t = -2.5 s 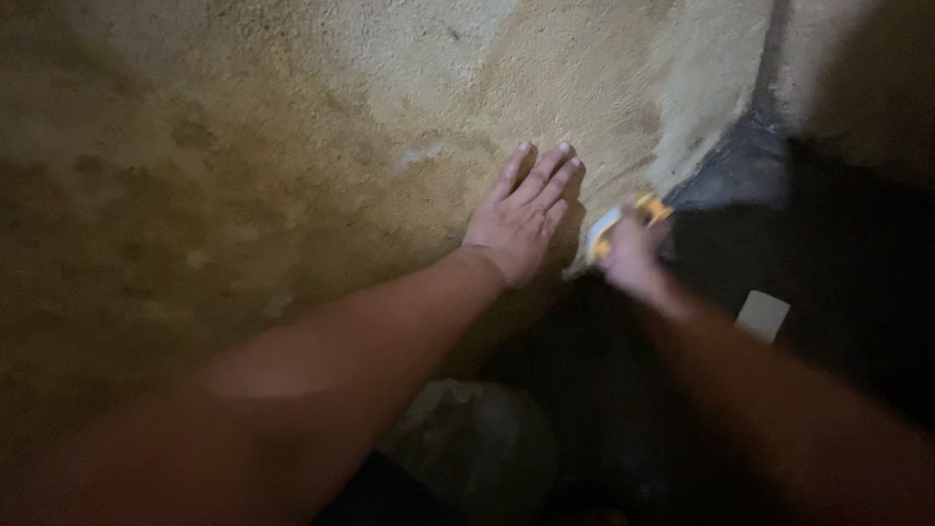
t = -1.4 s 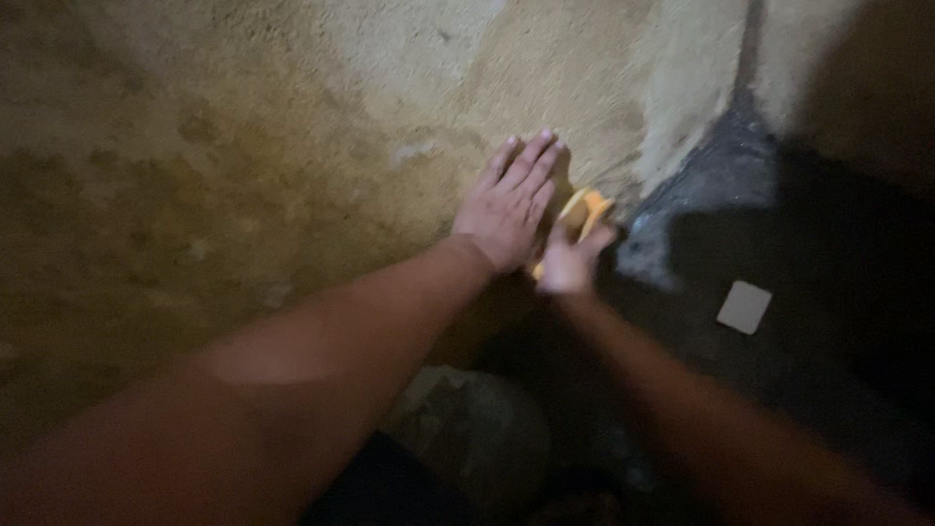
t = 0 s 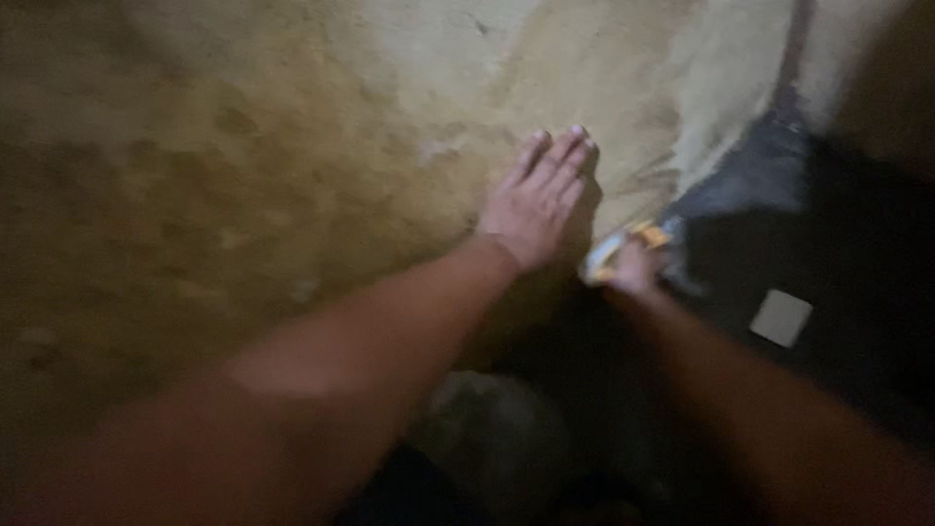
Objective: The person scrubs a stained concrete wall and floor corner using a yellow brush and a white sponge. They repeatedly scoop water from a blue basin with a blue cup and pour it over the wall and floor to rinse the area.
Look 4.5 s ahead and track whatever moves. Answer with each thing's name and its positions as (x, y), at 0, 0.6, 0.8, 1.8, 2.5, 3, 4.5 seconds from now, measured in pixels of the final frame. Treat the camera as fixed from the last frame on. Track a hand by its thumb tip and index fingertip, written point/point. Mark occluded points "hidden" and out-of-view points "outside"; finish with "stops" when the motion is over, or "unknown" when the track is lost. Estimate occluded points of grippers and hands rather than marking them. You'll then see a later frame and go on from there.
yellow scrub brush: (625, 250) (619, 245) (654, 201) (653, 175) (690, 131) (783, 145) hidden
left hand: (567, 212)/(581, 165) (563, 218)/(580, 174) (570, 213)/(589, 162) (580, 204)/(591, 159) (709, 88)/(739, 132) outside/(867, 143) unknown
right hand: (601, 251)/(602, 252) (620, 244)/(617, 243) (631, 217)/(641, 218) (656, 156)/(669, 173) (694, 107)/(665, 133) (881, 135)/(841, 176) unknown

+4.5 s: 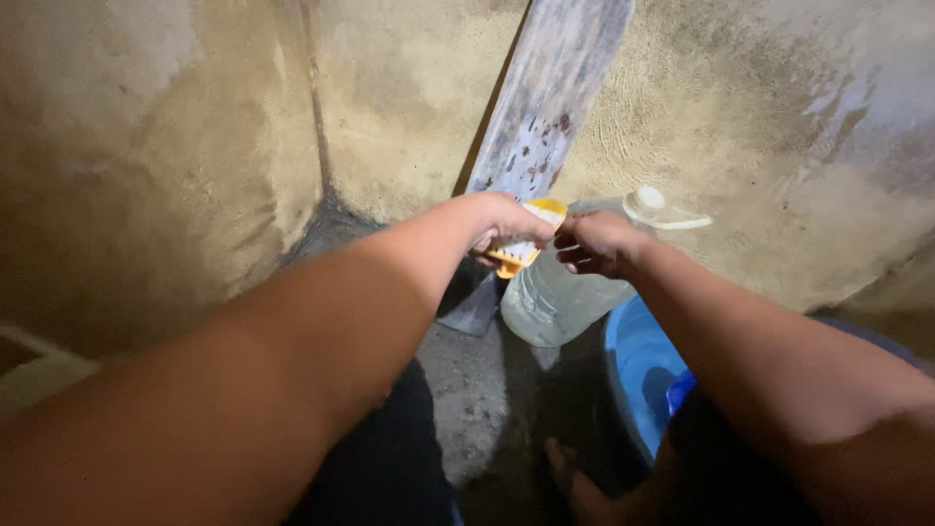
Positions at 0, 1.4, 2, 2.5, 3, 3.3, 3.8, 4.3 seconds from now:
yellow scrub brush: (526, 238) (665, 330) (664, 341) (663, 331) (604, 290) (563, 258) (390, 216) (301, 222)
blue plastic cup with handle: (682, 394) (682, 394) (796, 412) (752, 401) (768, 367) (775, 335) (527, 225) (371, 161)
left hand: (549, 245)/(539, 243) (690, 342)/(679, 340) (682, 354)/(662, 348) (683, 344)/(666, 341) (630, 299)/(623, 296) (585, 269)/(578, 268) (412, 212)/(408, 212) (322, 218)/(321, 217)
right hand: (560, 228)/(555, 233) (722, 458)/(744, 480) (695, 438)/(701, 469) (695, 436)/(699, 453) (750, 382)/(769, 407) (778, 334)/(794, 366) (591, 209)/(611, 237) (413, 140)/(434, 151)

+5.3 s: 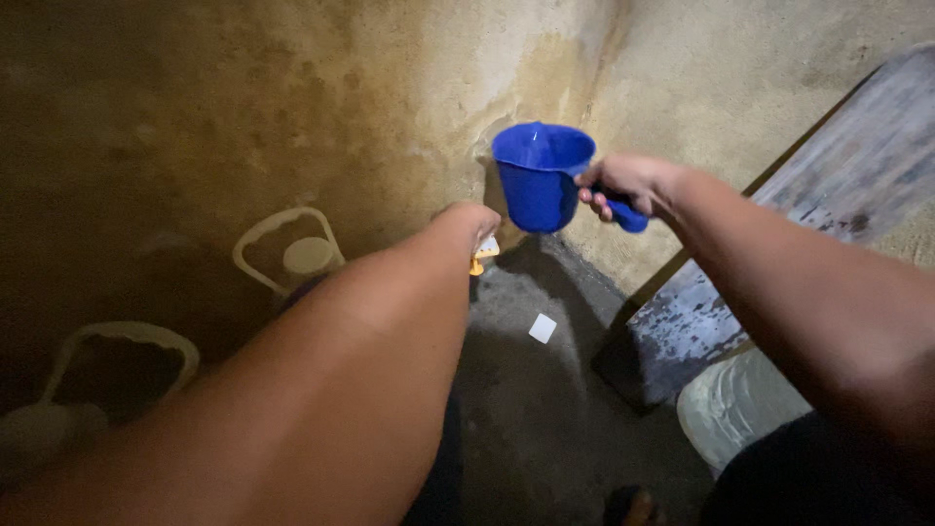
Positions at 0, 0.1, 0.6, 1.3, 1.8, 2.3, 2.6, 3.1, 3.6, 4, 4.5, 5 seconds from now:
yellow scrub brush: (484, 248) (481, 246) (482, 261) (481, 264) (480, 277) (500, 277) (480, 292) (484, 284) (486, 284) (497, 264) (507, 283) (498, 289)
blue plastic cup with handle: (542, 175) (553, 192) (565, 286) (591, 335) (561, 230) (592, 218) (611, 314) (581, 278) (612, 279) (568, 208) (604, 270) (587, 248)
left hand: (490, 252)/(491, 254) (488, 254)/(489, 256) (488, 262)/(489, 265) (488, 266)/(490, 271) (493, 273)/(496, 279) (503, 282)/(507, 287) (494, 286)/(496, 293) (485, 281)/(487, 289) (498, 284)/(488, 291) (508, 259)/(496, 269) (519, 270)/(510, 280) (512, 268)/(502, 275)
right hand: (579, 179)/(582, 185) (589, 199)/(592, 206) (593, 276)/(600, 281) (634, 322)/(641, 328) (619, 258)/(631, 272) (635, 246)/(643, 258) (659, 303)/(660, 313) (614, 262)/(618, 273) (656, 283)/(661, 289) (631, 257)/(626, 221) (669, 272)/(665, 279) (633, 251)/(637, 257)

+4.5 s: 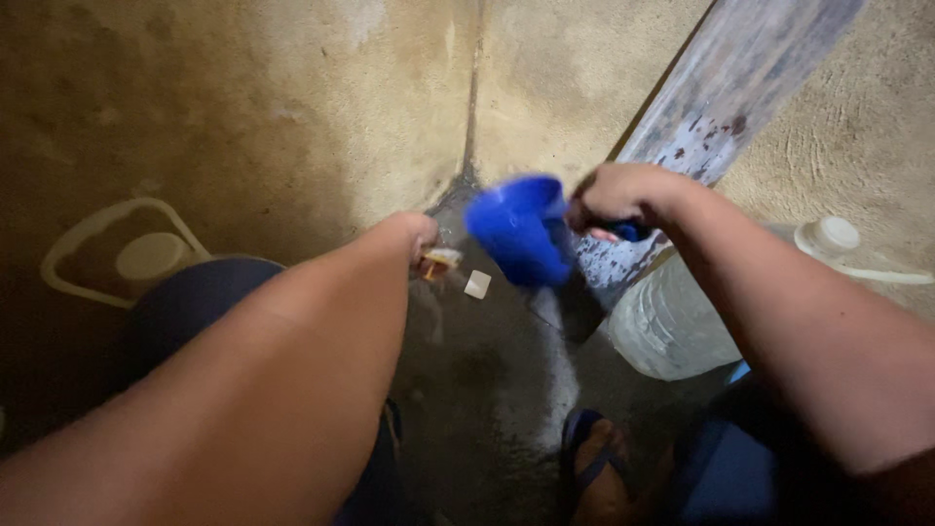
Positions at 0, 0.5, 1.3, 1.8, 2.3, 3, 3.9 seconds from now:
yellow scrub brush: (437, 260) (429, 267) (453, 257) (494, 265) (491, 264) (526, 239) (522, 251)
blue plastic cup with handle: (520, 229) (502, 211) (523, 310) (596, 336) (608, 347) (595, 335) (595, 335)
left hand: (446, 244)/(440, 256) (439, 243)/(430, 252) (448, 235)/(443, 242) (494, 240)/(493, 246) (492, 243)/(493, 248) (523, 236)/(528, 239) (479, 249)/(469, 227)
right hand: (580, 220)/(579, 228) (546, 206)/(552, 210) (558, 322)/(562, 343) (608, 365)/(627, 384) (603, 368)/(627, 373) (538, 223)/(513, 228) (523, 239)/(524, 242)

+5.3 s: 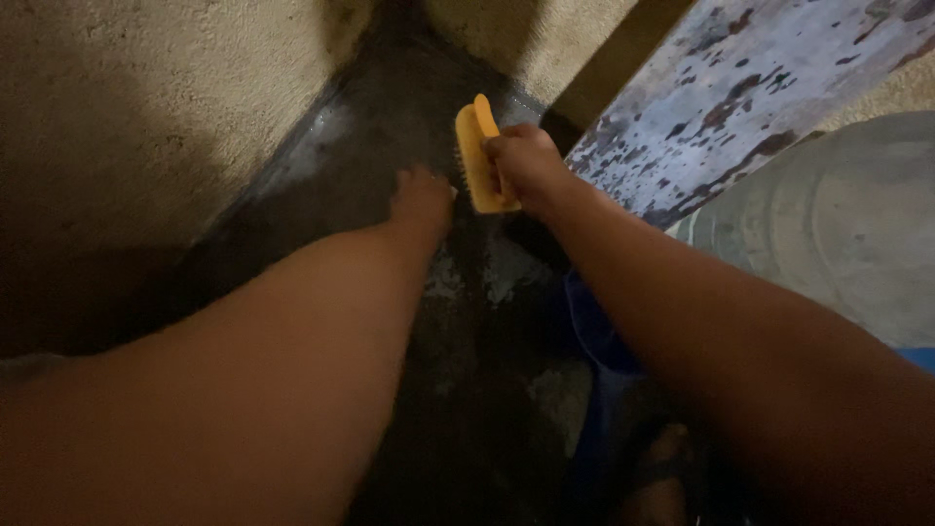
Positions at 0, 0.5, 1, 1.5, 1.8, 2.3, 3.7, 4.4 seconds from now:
yellow scrub brush: (485, 156) (492, 174) (555, 89) (653, 3) (635, 11) (566, 81) (458, 26) (523, 37)
small white rectangular sponge: (450, 193) (445, 172) (486, 47) (558, 8) (583, 26) (534, 64) (427, 15) (495, 27)
worn gray wooden plank: (782, 51) (782, 51) (782, 51) (782, 51) (782, 51) (782, 51) outside outside
left hand: (445, 214)/(438, 185) (442, 190)/(432, 184) (518, 58)/(509, 67) outside outside (580, 37)/(552, 42) outside outside/(512, 6)
right hand: (486, 142)/(490, 139) (492, 159)/(490, 170) (560, 68)/(557, 71) outside (641, 25)/outside outside/(894, 20) outside outside

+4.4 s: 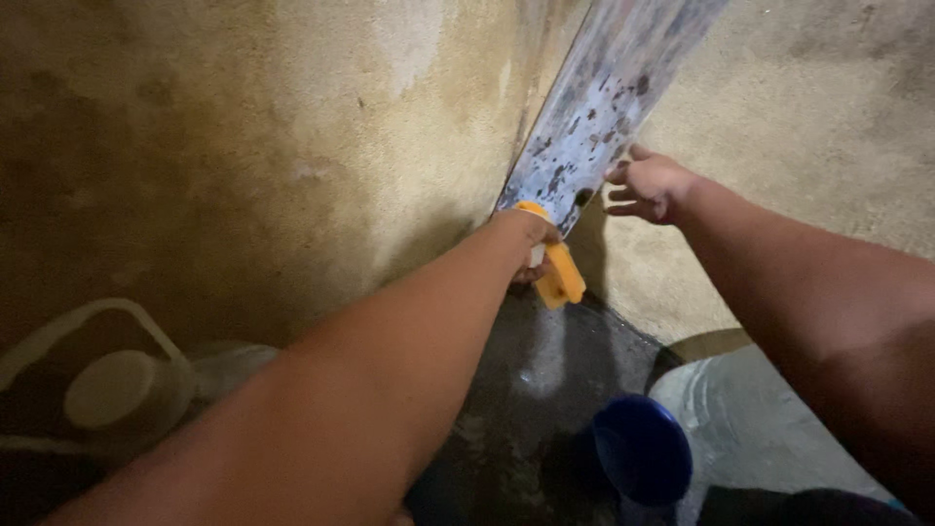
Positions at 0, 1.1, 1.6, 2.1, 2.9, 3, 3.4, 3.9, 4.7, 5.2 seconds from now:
yellow scrub brush: (551, 256) (618, 300) (619, 309) (623, 302) (601, 283) (600, 279) (594, 272) (581, 264) (427, 226) (429, 237)
small white rectangular sponge: (535, 250) (603, 288) (605, 294) (609, 289) (584, 271) (583, 268) (577, 262) (563, 257) (416, 205) (422, 215)
worn gray wooden plank: (596, 95) (596, 135) stops
large clear plastic water jug: (760, 427) (760, 427) (760, 427) (748, 392) (770, 393) (771, 387) (742, 368) (664, 360) (438, 275) (459, 278)
left hand: (556, 236)/(544, 239) (628, 285)/(611, 278) (629, 292)/(614, 285) (635, 286)/(622, 282) (608, 263)/(594, 262) (606, 259)/(593, 257) (601, 253)/(588, 252) (587, 243)/(573, 243) (436, 199)/(423, 197) (448, 219)/(436, 214)
right hand: (607, 176)/(623, 150) (821, 317)/(846, 324) outside/(915, 368) (899, 288)/(861, 292) (934, 221)/(904, 244) outside/(908, 238) (873, 165)/(841, 183) (770, 129)/(742, 142) (507, 25)/(491, 61) (496, 71)/(485, 89)

